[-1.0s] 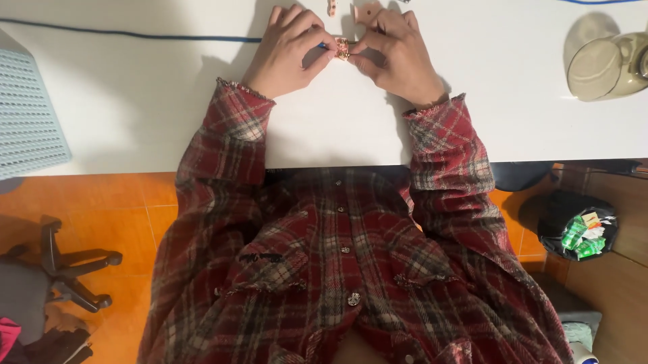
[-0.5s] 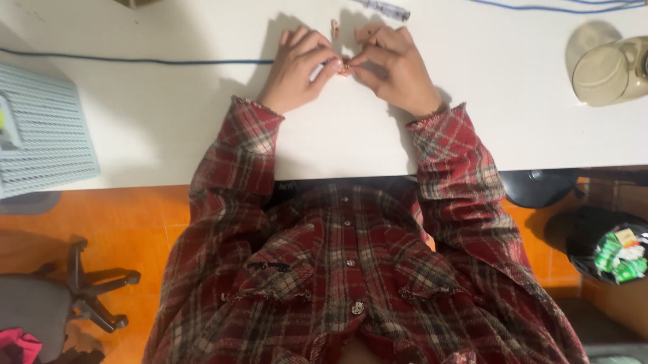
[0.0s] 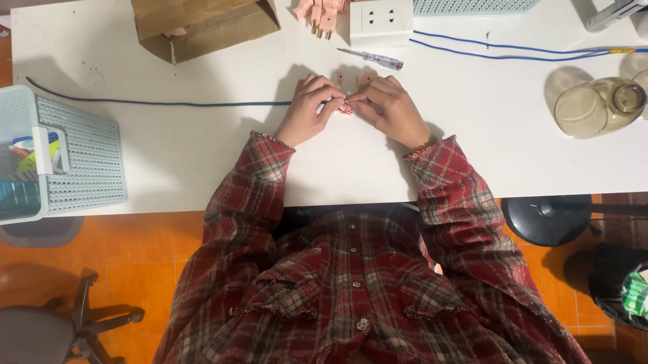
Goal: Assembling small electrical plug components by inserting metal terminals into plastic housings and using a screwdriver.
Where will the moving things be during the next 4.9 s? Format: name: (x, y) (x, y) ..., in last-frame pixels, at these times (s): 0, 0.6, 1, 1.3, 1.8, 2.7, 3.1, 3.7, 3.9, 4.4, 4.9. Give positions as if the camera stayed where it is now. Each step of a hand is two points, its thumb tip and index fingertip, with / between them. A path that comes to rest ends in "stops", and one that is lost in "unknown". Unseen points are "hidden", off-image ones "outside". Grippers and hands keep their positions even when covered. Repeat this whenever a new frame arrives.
left hand: (343, 99)/(342, 102) (343, 105)/(341, 108) (342, 112)/(341, 111) (341, 111)/(337, 112) (347, 114)/(342, 110) (343, 109)/(338, 110) stops

